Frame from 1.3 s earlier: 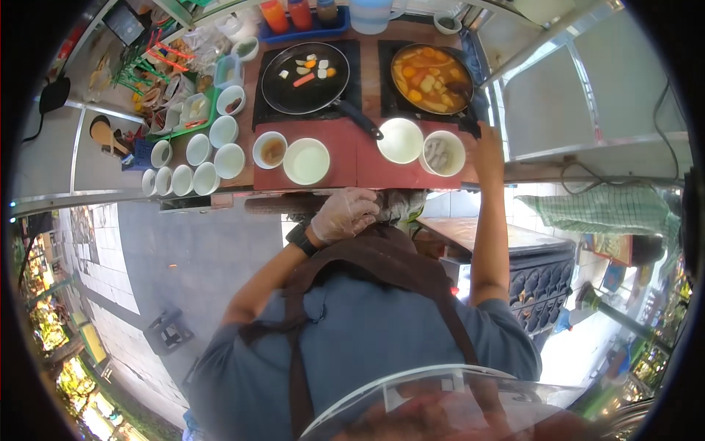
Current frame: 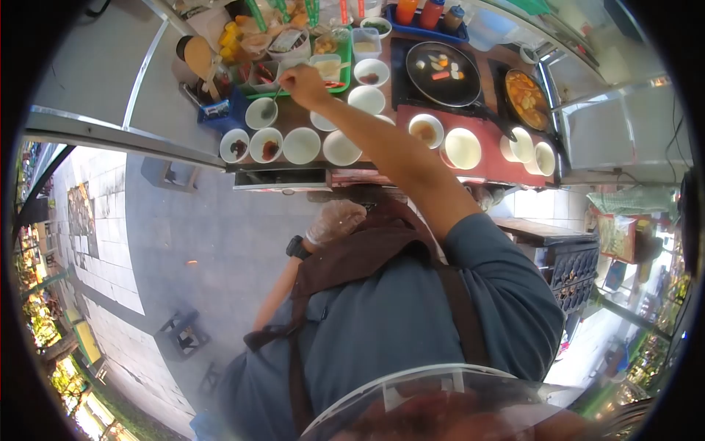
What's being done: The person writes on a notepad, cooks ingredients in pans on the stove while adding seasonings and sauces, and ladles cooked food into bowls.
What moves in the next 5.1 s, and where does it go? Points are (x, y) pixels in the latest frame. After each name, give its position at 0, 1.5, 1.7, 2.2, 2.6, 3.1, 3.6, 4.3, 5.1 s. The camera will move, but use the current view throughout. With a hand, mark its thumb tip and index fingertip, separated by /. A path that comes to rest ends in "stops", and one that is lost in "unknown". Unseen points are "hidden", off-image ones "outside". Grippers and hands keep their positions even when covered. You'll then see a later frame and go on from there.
small white sauce bowl: (425, 131) (425, 131) (425, 131) (425, 131) (425, 131) (425, 131) (425, 131) (425, 129) (442, 79)
metal spoon: (271, 105) (330, 115) (330, 115) (330, 115) (330, 115) (330, 115) (334, 104) (438, 131) (453, 80)
red plastic packet: hidden (387, 211) (410, 219) hidden hidden hidden hidden hidden hidden
left hand: (362, 218)/(362, 214) (354, 255)/(353, 253) (369, 270)/(367, 268) (348, 271)/(349, 268) (351, 261)/(350, 259) (387, 225)/(386, 224) (417, 191)/(410, 163) (444, 142)/(421, 106) (456, 102)/(442, 57)
right hand: (284, 83)/(284, 79) (395, 215)/(393, 206) (416, 226)/(412, 227) (433, 189)/(431, 191) (427, 192)/(426, 200) (412, 241)/(417, 240) (355, 90)/(355, 86) (456, 124)/(452, 124) (479, 67)/(469, 72)

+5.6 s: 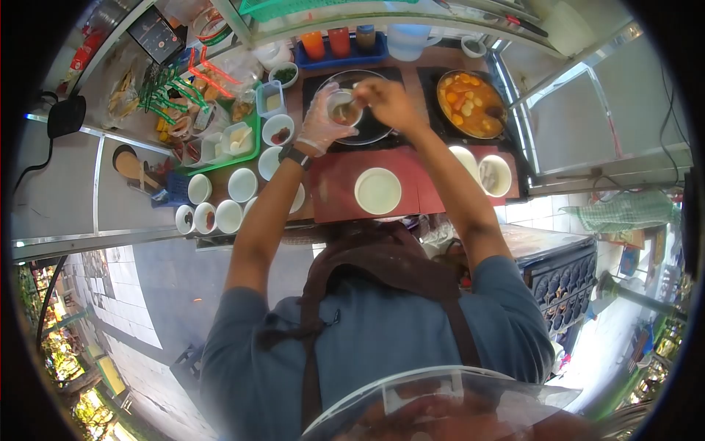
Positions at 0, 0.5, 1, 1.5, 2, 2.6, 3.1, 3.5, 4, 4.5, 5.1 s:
small white sauce bowl: (345, 108) (344, 103) (346, 102) (348, 105) (346, 103) (345, 98) (345, 96) (345, 95) (334, 92) stops
metal spoon: (351, 108) (355, 97) (354, 100) (355, 102) (353, 94) (352, 91) (352, 91) (352, 90) (373, 77) (362, 82) (352, 90)
left hand: (355, 132)/(336, 85) (356, 125)/(338, 81) (357, 125)/(341, 83) (358, 127)/(342, 84) (356, 125)/(342, 84) (354, 120)/(341, 80) (353, 118)/(341, 78) (352, 117)/(341, 77) (330, 94)/(347, 77) (331, 88)/(351, 73) (331, 96)/(345, 79)
right hand: (365, 87)/(358, 91) (372, 80)/(365, 88) (371, 82)/(365, 88) (372, 80)/(366, 87) (373, 77)/(366, 84) (369, 74)/(364, 81) (368, 68)/(362, 76) (366, 67)/(361, 75) (384, 64)/(379, 69) (375, 68)/(369, 72) (372, 71)/(367, 75)

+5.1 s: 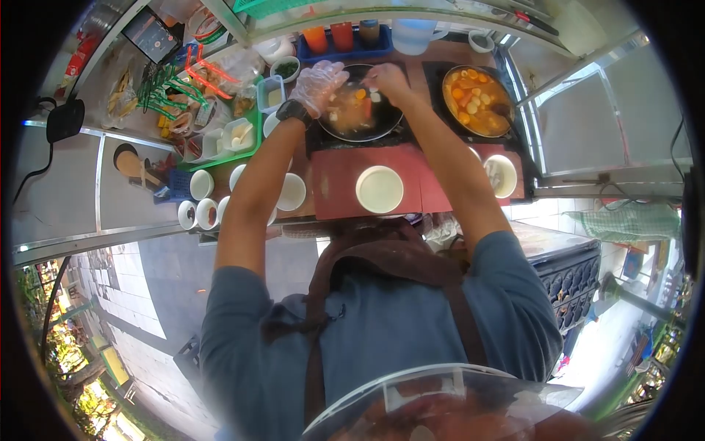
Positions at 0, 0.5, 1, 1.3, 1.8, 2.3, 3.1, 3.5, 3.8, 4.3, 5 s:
small white sauce bowl: (333, 86) (334, 86) (335, 89) (325, 89) (303, 139) (296, 185) (307, 147) (332, 87) (334, 83) (337, 74) (341, 73)
metal spoon: (355, 85) (356, 85) (358, 87) (333, 86) (309, 138) (298, 197) (316, 139) (367, 82) (364, 80) (342, 67) (352, 61)
left hand: (332, 92)/(347, 74) (333, 94)/(347, 76) (335, 95)/(348, 79) (340, 108)/(321, 75) (320, 162)/(292, 121) (311, 209)/(284, 171) (322, 171)/(302, 128) (329, 87)/(346, 72) (331, 83)/(350, 71) (346, 96)/(335, 55) (348, 95)/(342, 52)
right hand: (375, 66)/(370, 70) (374, 68)/(370, 70) (373, 71)/(368, 74) (341, 85)/(339, 81) (309, 160)/(307, 157) (293, 214)/(290, 211) (316, 150)/(318, 145) (384, 65)/(378, 72) (385, 65)/(378, 70) (349, 70)/(349, 68) (367, 57)/(364, 58)

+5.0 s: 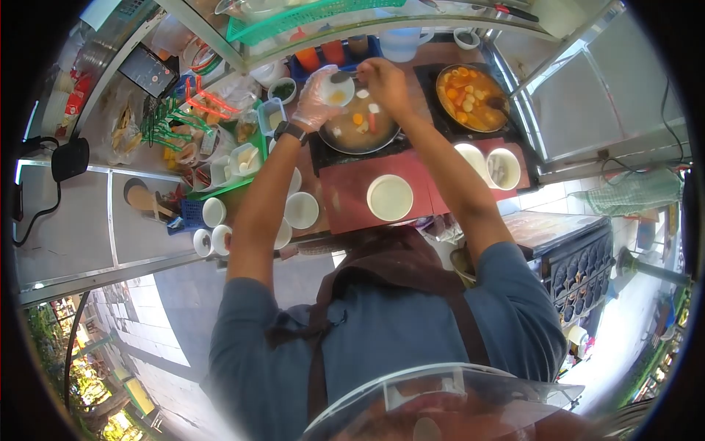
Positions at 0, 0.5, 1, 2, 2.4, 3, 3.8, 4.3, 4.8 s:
small white sauce bowl: (337, 89) (336, 85) (239, 175) (233, 205) stops
metal spoon: (346, 76) (354, 79) (303, 119) (230, 193) stops
clear plastic bag of orange seasoning: hidden hidden hidden (178, 161) (168, 168) (207, 193) (275, 152) (274, 146) (284, 131)
left hand: (347, 109)/(336, 68) (344, 102)/(351, 68) (262, 186)/(219, 163) (210, 219)/(206, 212) (196, 200)/(200, 196) (200, 186)/(216, 168) (258, 152)/(276, 130) (255, 140)/(269, 125) (254, 131)/(267, 118)
right hand: (361, 71)/(357, 72) (363, 73)/(362, 73) (310, 168)/(309, 169) (184, 155)/(180, 151) (172, 157)/(170, 153) (217, 179)/(212, 168) (287, 143)/(286, 132) (304, 153)/(306, 146) (345, 119)/(347, 118)

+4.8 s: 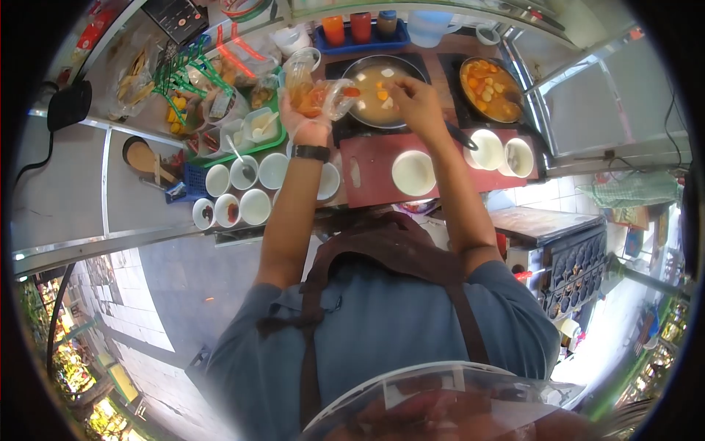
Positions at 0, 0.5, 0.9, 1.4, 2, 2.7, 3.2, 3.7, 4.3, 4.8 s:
clear plastic bag of orange seasoning: (316, 94) (336, 114) (348, 120) (342, 120) (329, 122) (244, 147) (185, 113) (192, 116) stops
small seasoning spoon: (361, 92) (371, 56) (381, 60) (391, 66) (393, 69) hidden hidden hidden hidden hidden
cream plastic spoon: (264, 127) (264, 127) (264, 127) (264, 127) (264, 127) hidden hidden (252, 128) (257, 129) (361, 77)
left hand: (282, 91)/(296, 80) (303, 99)/(333, 90) (314, 100)/(341, 95) (313, 101)/(337, 95) (301, 104)/(329, 98) (220, 136)/(235, 124) (163, 134)/(174, 111) (203, 171)/(217, 160) (247, 194)/(258, 191) (255, 198)/(264, 197)
right hand: (388, 87)/(388, 88) (392, 54)/(392, 49) (363, 76)/(360, 72) (403, 61)/(403, 58) (406, 61)/(405, 61) (239, 163)/(221, 131) (177, 107)/(173, 103) (261, 124)/(264, 114) (265, 119)/(267, 117) (360, 76)/(366, 75)

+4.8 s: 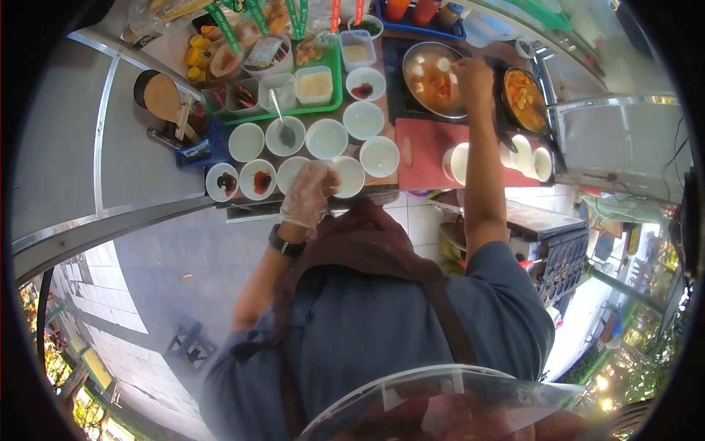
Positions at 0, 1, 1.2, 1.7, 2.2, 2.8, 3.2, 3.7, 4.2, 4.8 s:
cream plastic spoon: (447, 65) (442, 61) (323, 80) (336, 71) (434, 66) (312, 83) (312, 87) (322, 79) (334, 72) hidden
red squeeze bottle: (424, 11) (424, 11) (424, 11) (424, 11) (424, 11) (424, 11) (424, 11) (424, 11) (423, 19) (465, 35)
left hand: (321, 169)/(328, 169) (313, 172)/(322, 174) (313, 173)/(323, 175) (303, 177)/(311, 178) (318, 169)/(326, 170) (304, 170)/(314, 169) (302, 170)/(310, 170) (296, 168)/(304, 169) (342, 147)/(350, 149) outside
right hand: (443, 64)/(446, 63) (433, 59)/(437, 57) (337, 78)/(342, 73) (352, 63)/(359, 62) (439, 66)/(442, 69) (320, 82)/(326, 78) (321, 81)/(326, 78) (420, 66)/(420, 59) outside (469, 47)/(480, 29)

